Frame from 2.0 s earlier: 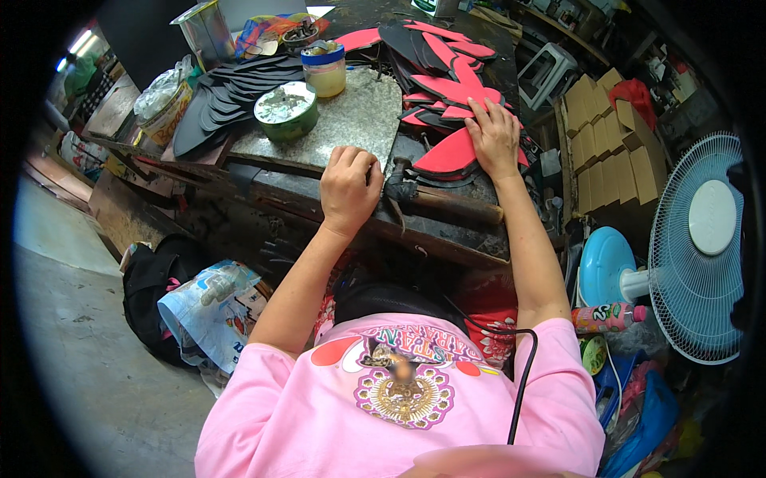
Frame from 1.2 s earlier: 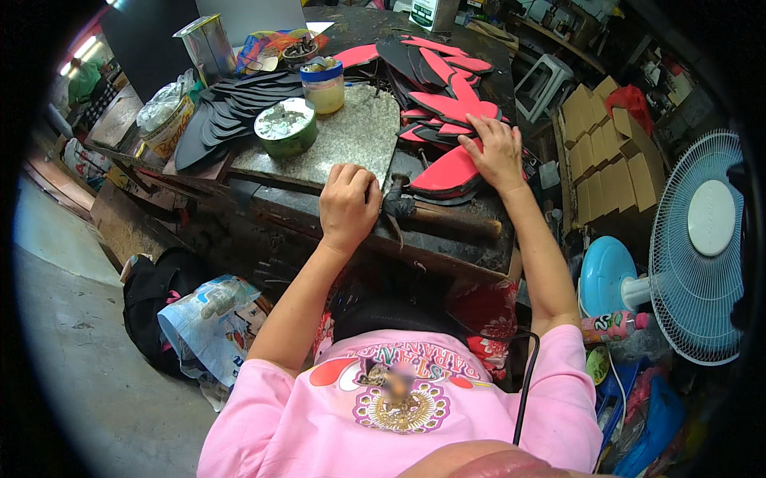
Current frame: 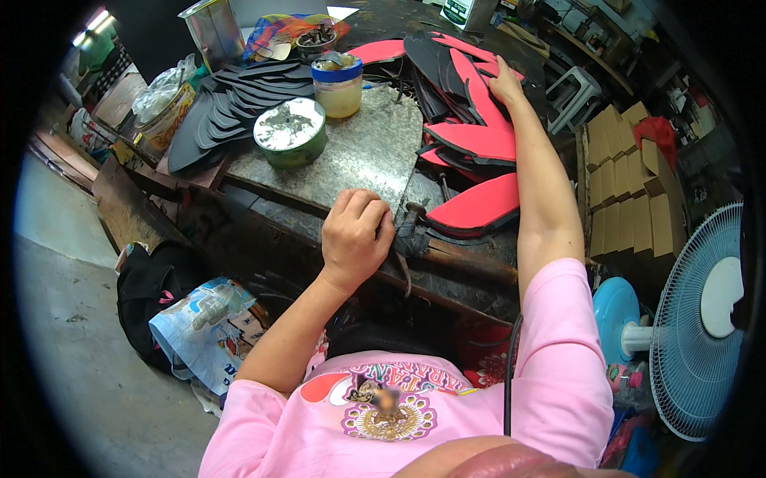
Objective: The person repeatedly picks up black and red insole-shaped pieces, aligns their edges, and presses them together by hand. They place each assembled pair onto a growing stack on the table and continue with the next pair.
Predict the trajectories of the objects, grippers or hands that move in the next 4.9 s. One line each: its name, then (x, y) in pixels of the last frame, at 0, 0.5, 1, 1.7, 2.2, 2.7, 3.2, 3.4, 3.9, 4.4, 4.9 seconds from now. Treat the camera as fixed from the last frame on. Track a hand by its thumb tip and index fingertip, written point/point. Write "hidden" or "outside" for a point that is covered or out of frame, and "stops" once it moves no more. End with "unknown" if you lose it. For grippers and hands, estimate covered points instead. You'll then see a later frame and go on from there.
red and black insole piece: hidden hidden hidden hidden hidden hidden hidden hidden (513, 105) (510, 106) (579, 125)
right hand: (487, 73)/(494, 52) (486, 86)/(489, 75) (494, 92)/(489, 79) (495, 88)/(490, 80) (495, 89)/(491, 83) (500, 90)/(490, 85) (505, 86)/(489, 85) (508, 77)/(493, 73) (511, 110)/(504, 93) (510, 102)/(500, 97) (580, 113)/(584, 94)

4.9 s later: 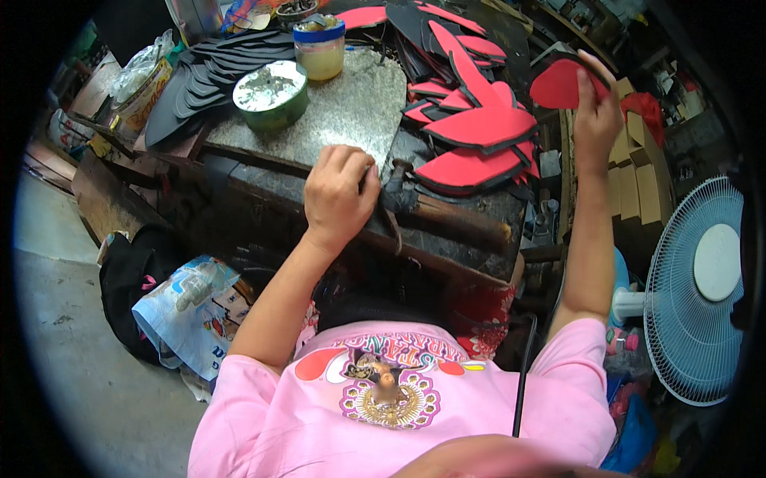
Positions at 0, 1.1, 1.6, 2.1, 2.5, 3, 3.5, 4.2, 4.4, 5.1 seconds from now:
red and black insole piece: (567, 85) (525, 263) (548, 275) (547, 276) (544, 277) (531, 269) (527, 272) (529, 273) (528, 273) (505, 290)
left hand: (372, 167)/(370, 161) (484, 280)/(490, 250) (477, 264)/(491, 240) (478, 265)/(481, 247) (473, 267)/(472, 258) (457, 252)/(459, 245) (459, 258)/(453, 253) (458, 256)/(456, 247) (454, 256)/(453, 248) (474, 262)/(474, 270)
right hand: (569, 73)/(572, 55) (543, 296)/(508, 282) (543, 274)/(542, 260) (540, 275)/(541, 258) (535, 274)/(539, 258) (538, 272)/(528, 256) (526, 273)/(515, 261) (520, 272)/(506, 266) (515, 272)/(503, 265) (509, 288)/(498, 267)

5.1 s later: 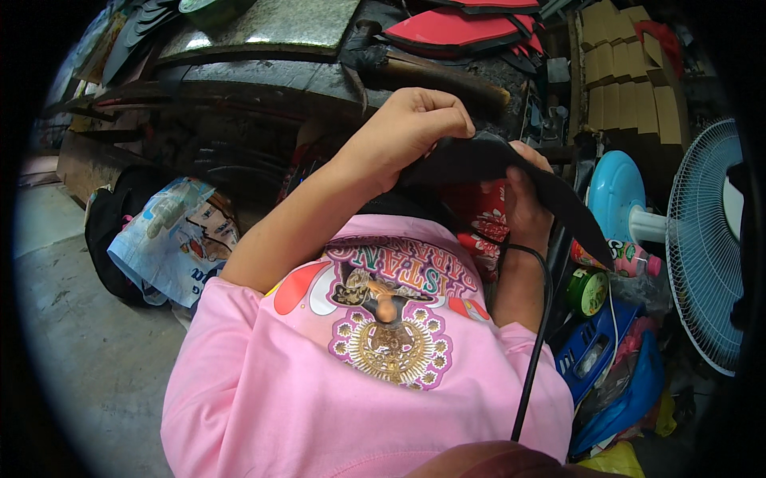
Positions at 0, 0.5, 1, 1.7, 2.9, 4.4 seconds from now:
red and black insole piece: (509, 167) (493, 115) (476, 135) (489, 121) (483, 131) (487, 138)
left hand: (466, 127)/(467, 139) (464, 99)/(457, 90) (474, 96)/(465, 102) (446, 98)/(459, 80) (451, 107)/(444, 96) (470, 130)/(464, 108)
right hand: (514, 165)/(499, 142) (555, 164)/(539, 152) (481, 123)/(492, 115) (510, 107)/(523, 105) (489, 110)/(504, 106) (480, 115)/(496, 104)

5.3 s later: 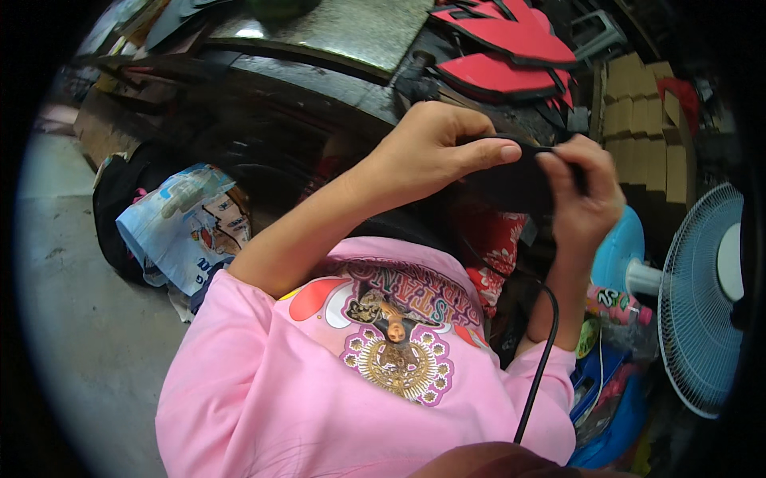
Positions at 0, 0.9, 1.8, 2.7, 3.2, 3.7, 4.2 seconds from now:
red and black insole piece: (515, 177) (341, 98) (321, 112) (379, 70) (707, 92) (519, 26) (519, 26)
hammer with wooden handle: (461, 105) (523, 34) (424, 47) (445, 82) (445, 82) (447, 78) (441, 63)
left hand: (495, 167)/(491, 153) (332, 70)/(330, 49) (314, 81)/(319, 63) (351, 71)/(330, 18) (404, 71)/(395, 39) (418, 91)/(412, 53) (382, 41)/(402, 17)
right hand: (540, 152)/(561, 151) (531, 69)/(519, 45) (453, 53)/(451, 26) (460, 97)/(451, 66) (688, 108)/(702, 100) (544, 124)/(559, 94) (517, 201)/(533, 165)

